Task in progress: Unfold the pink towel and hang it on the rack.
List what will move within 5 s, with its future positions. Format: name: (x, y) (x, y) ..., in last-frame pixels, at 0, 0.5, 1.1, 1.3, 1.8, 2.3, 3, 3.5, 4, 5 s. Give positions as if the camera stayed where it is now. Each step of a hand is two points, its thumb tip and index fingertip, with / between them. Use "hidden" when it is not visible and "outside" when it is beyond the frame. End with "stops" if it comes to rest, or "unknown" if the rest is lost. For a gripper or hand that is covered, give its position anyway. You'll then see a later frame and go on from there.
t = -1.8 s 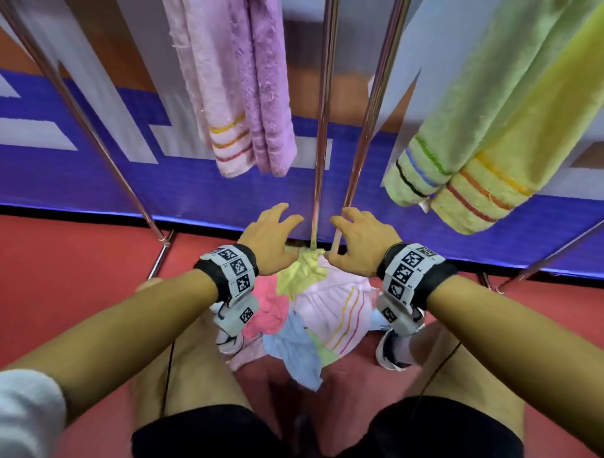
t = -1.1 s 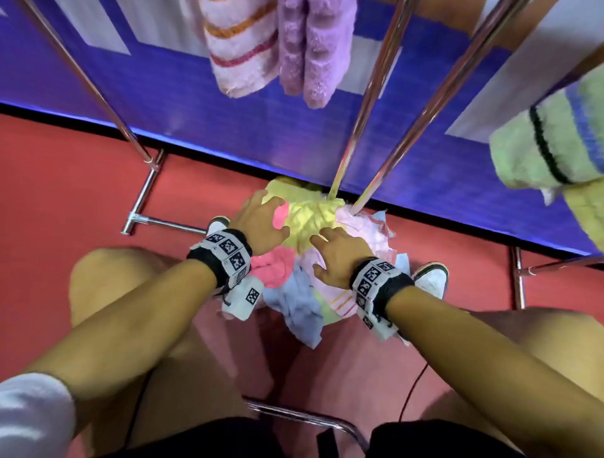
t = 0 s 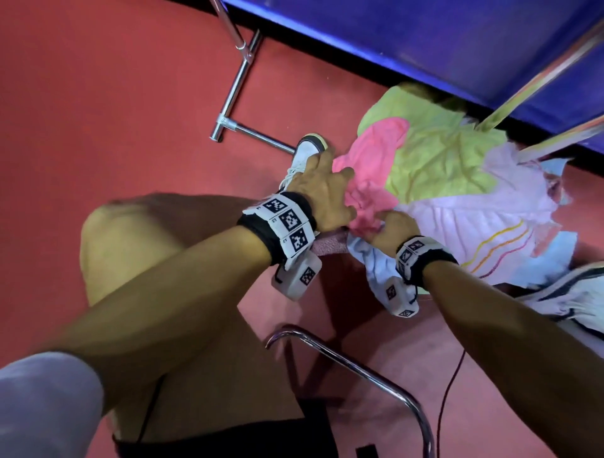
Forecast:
bright pink towel: (370, 179) (423, 233) (585, 345) (520, 283) (472, 244) (508, 277) (486, 252) (502, 262) (533, 290) (542, 301)
left hand: (354, 214)/(348, 179) (412, 242)/(423, 223) outside (593, 263)/outside (491, 219)/(488, 209) (510, 245)/(504, 210) (467, 166)/(502, 150) (500, 173)/(524, 174) outside outside
right hand: (360, 228)/(370, 233) (459, 258)/(468, 262) outside (584, 318)/outside outside outside outside outside outside outside

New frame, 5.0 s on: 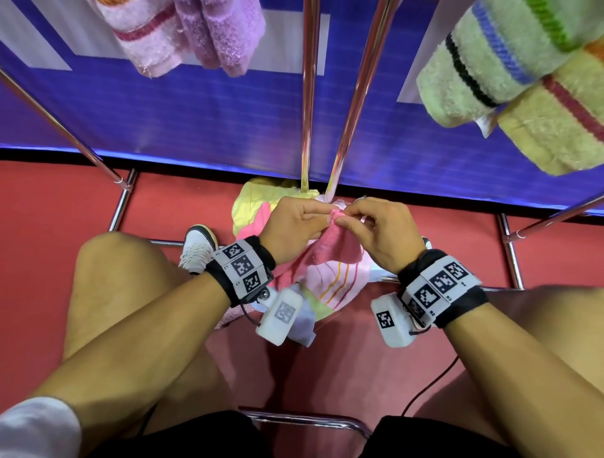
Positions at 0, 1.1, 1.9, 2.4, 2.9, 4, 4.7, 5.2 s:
bright pink towel: (326, 250) (321, 258) (301, 236) (302, 229) (299, 224) (299, 250) stops
left hand: (333, 221)/(341, 205) (339, 236)/(344, 222) (288, 191)/(293, 184) (281, 180)/(288, 177) (267, 176)/(275, 173) (316, 210)/(317, 201) (314, 209)/(317, 201) (316, 212)/(325, 206)
right hand: (338, 214)/(343, 219) (336, 225)/(341, 228) (365, 226)/(368, 225) (371, 205)/(377, 197) (368, 194)/(373, 198) (329, 215)/(319, 210) (324, 207)/(329, 205) (321, 215)/(324, 210)

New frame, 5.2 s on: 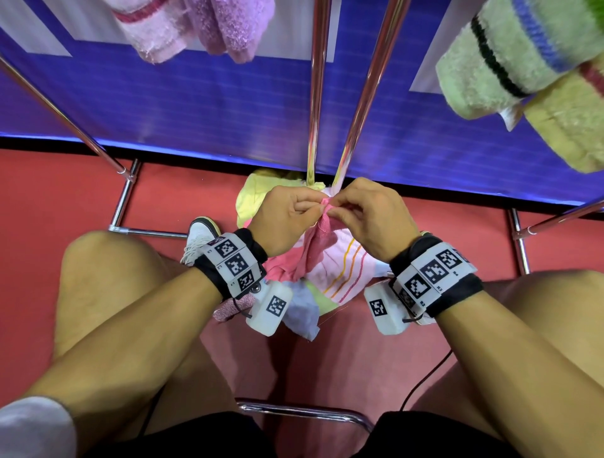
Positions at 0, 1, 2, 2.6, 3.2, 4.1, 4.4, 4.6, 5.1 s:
bright pink towel: (307, 250) (306, 247) (310, 213) hidden hidden hidden hidden hidden hidden
left hand: (324, 207)/(333, 201) (324, 221)/(330, 204) (297, 165)/(300, 149) unknown
right hand: (330, 210)/(332, 206) (326, 211)/(338, 203) (346, 160)/(356, 162) unknown

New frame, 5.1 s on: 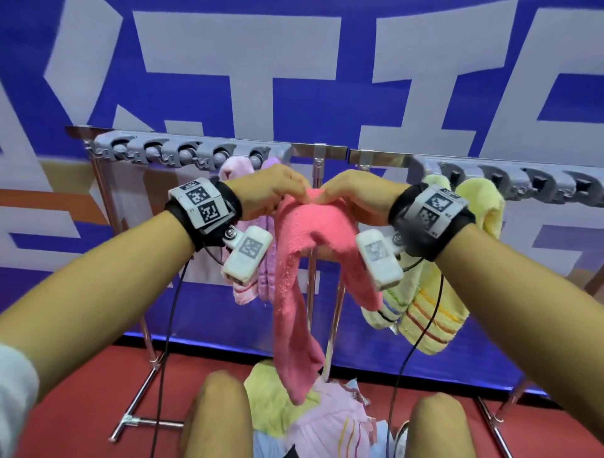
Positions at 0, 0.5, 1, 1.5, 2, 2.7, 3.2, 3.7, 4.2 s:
bright pink towel: (307, 236) (313, 233) (295, 244) (279, 236) (246, 265) (181, 236) (186, 210) (206, 201) (201, 221)
left hand: (315, 205)/(308, 204) (298, 199)/(306, 197) (307, 211)/(307, 208) (271, 207)/(280, 204) (241, 200)/(253, 195) (180, 159)/(179, 152) (164, 142)/(168, 130) (189, 138)/(192, 135) (189, 175)/(200, 153)
right hand: (315, 206)/(316, 213) (361, 211)/(361, 211) (306, 207)/(304, 214) (311, 198)/(314, 203) (246, 202)/(243, 206) (189, 173)/(186, 164) (199, 145)/(183, 142) (214, 143)/(197, 144) (213, 153)/(207, 154)

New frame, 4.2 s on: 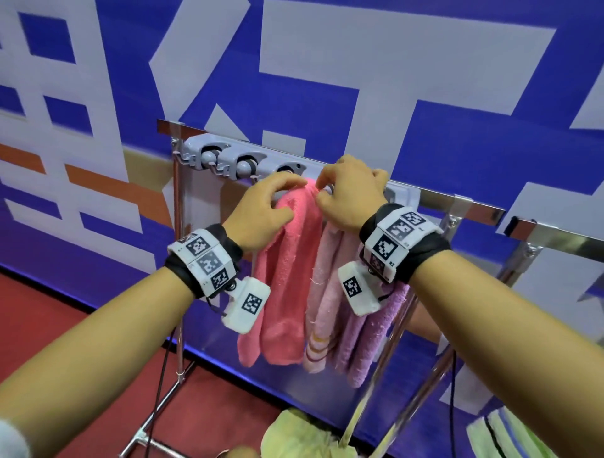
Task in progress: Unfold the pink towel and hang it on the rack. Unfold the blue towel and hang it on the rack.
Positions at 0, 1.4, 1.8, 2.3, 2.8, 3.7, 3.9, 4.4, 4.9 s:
bright pink towel: (288, 274) (282, 278) (288, 278) (289, 274) (287, 288) stops
left hand: (288, 213)/(307, 184) (288, 216)/(297, 184) (282, 220)/(303, 185) (293, 216)/(297, 189) (329, 206)/(324, 160) outside/(374, 420) outside/(362, 440) outside outside
right hand: (324, 188)/(313, 186) (313, 214)/(311, 206) (300, 223)/(308, 230) (347, 200)/(331, 190) (368, 234)/(380, 193) outside/(421, 419) outside/(419, 446) outside outside

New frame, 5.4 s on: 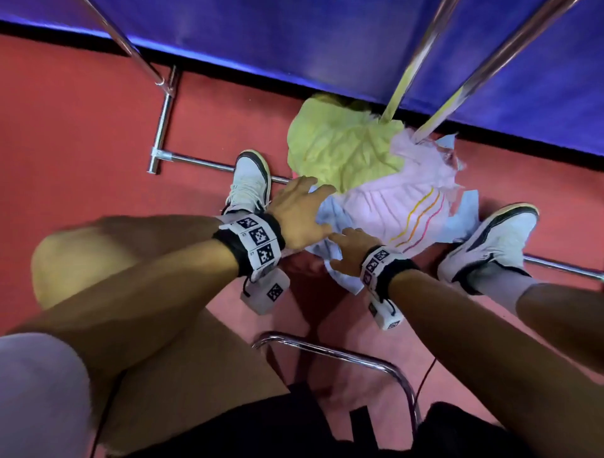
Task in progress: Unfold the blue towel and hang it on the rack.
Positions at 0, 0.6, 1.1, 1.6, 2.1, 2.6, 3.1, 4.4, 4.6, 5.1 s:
light blue towel: (333, 236) (333, 234) (330, 230) (391, 218) (444, 167) (405, 214) (390, 231) (388, 219) (382, 220) (388, 241)
left hand: (327, 226)/(328, 186) (320, 225)/(317, 190) (339, 226)/(343, 175) (427, 217)/(409, 216) (599, 168)/outside (423, 237)/(396, 211) (375, 236)/(397, 235) (347, 195)/(353, 198) (363, 198)/(372, 198) (399, 242)/(434, 201)
right hand: (329, 264)/(331, 239) (329, 257)/(333, 248) (336, 230)/(344, 229) (439, 234)/(459, 228) (463, 240)/(476, 239) (497, 243)/(494, 236) (476, 237)/(461, 225) (495, 237)/(511, 249) (465, 234)/(484, 221) (440, 252)/(428, 234)

